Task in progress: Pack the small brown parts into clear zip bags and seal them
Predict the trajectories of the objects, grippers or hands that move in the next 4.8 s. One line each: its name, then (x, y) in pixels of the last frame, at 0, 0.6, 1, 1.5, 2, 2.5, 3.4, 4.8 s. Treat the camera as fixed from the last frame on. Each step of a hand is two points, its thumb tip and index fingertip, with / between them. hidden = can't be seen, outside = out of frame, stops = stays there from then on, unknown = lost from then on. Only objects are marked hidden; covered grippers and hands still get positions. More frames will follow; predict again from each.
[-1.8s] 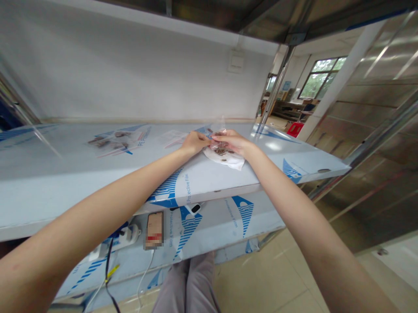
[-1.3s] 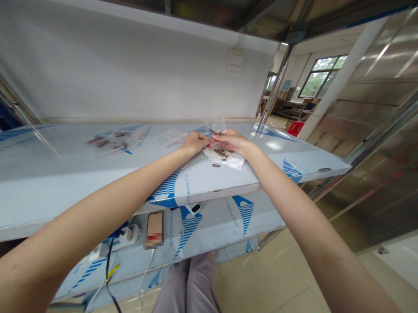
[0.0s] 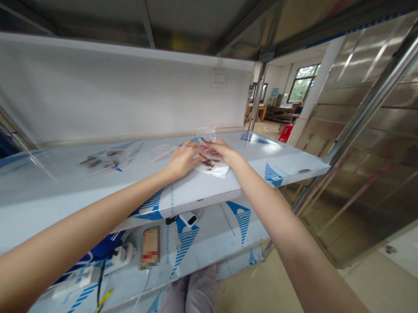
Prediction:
clear zip bag: (207, 139) (206, 139) (201, 139) (196, 140) (194, 144) stops
left hand: (204, 158)/(206, 160) (202, 160)/(202, 160) (196, 142)/(187, 138) (194, 148)/(194, 150) (194, 147)/(195, 149) (196, 149)/(195, 152) (196, 152)/(196, 154) (195, 147)/(196, 153)

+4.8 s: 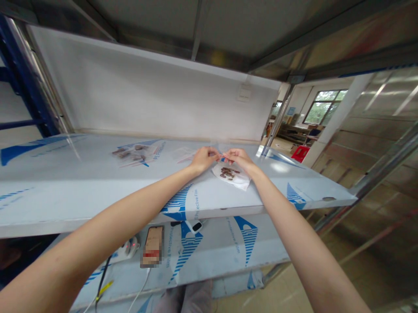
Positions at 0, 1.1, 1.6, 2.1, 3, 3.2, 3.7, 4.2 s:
clear zip bag: (221, 154) (186, 154) hidden hidden hidden hidden hidden hidden
clear zip bag: hidden hidden (131, 157) (164, 158) (222, 159) (222, 156) (226, 154) (227, 152)
left hand: (221, 156)/(220, 161) (123, 166)/(124, 167) (125, 171)/(128, 166) unknown
right hand: (222, 155)/(226, 159) (190, 152)/(196, 144) (210, 142)/(212, 141) (235, 150)/(229, 147) (218, 156)/(219, 158) (220, 155)/(221, 158) (225, 156)/(219, 152) (228, 151)/(223, 147)

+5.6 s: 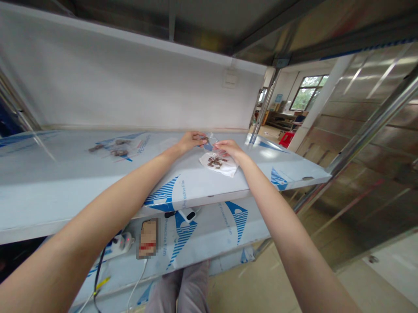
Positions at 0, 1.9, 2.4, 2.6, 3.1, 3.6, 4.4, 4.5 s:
left hand: (206, 142)/(207, 137) (210, 147)/(208, 150) stops

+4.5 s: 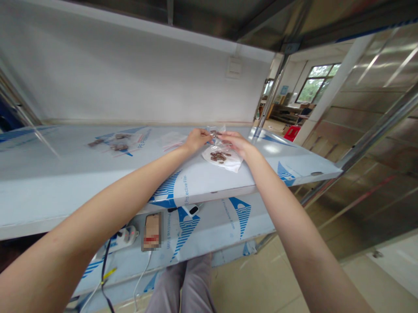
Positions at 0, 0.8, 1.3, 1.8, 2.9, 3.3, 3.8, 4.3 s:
clear zip bag: (216, 136) (215, 134) (215, 134) (216, 135) (216, 136) (214, 130) (218, 124) (218, 125)

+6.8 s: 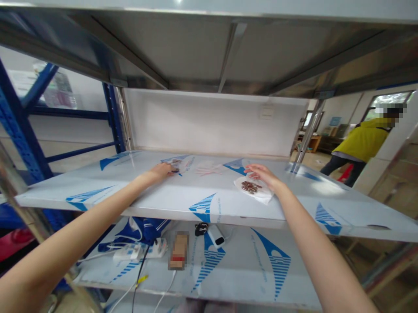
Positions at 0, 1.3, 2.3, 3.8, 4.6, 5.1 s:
clear zip bag: (175, 165) (220, 162) (245, 172) (242, 168) (247, 170) (243, 166)
left hand: (176, 176)/(179, 173) (226, 156)/(225, 159) (242, 168)/(240, 172) unknown

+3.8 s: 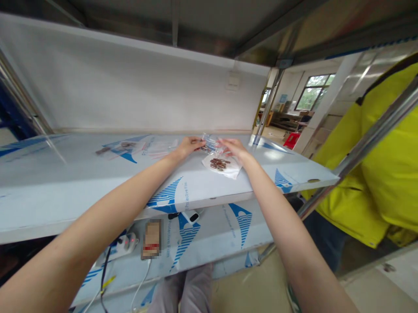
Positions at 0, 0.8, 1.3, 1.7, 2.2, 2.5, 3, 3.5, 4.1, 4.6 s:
clear zip bag: (210, 144) (215, 147) (211, 143) (212, 142) (213, 140) (212, 141) (212, 145) (211, 149) (209, 147) (176, 148)
right hand: (220, 140)/(216, 143) (219, 149)/(218, 148) (217, 146)/(216, 144) (215, 147)/(215, 146) (216, 145)/(215, 141) (216, 143)/(216, 139) (218, 147)/(217, 142) (212, 150)/(213, 149) (212, 149)/(213, 150) (214, 140)/(213, 145)

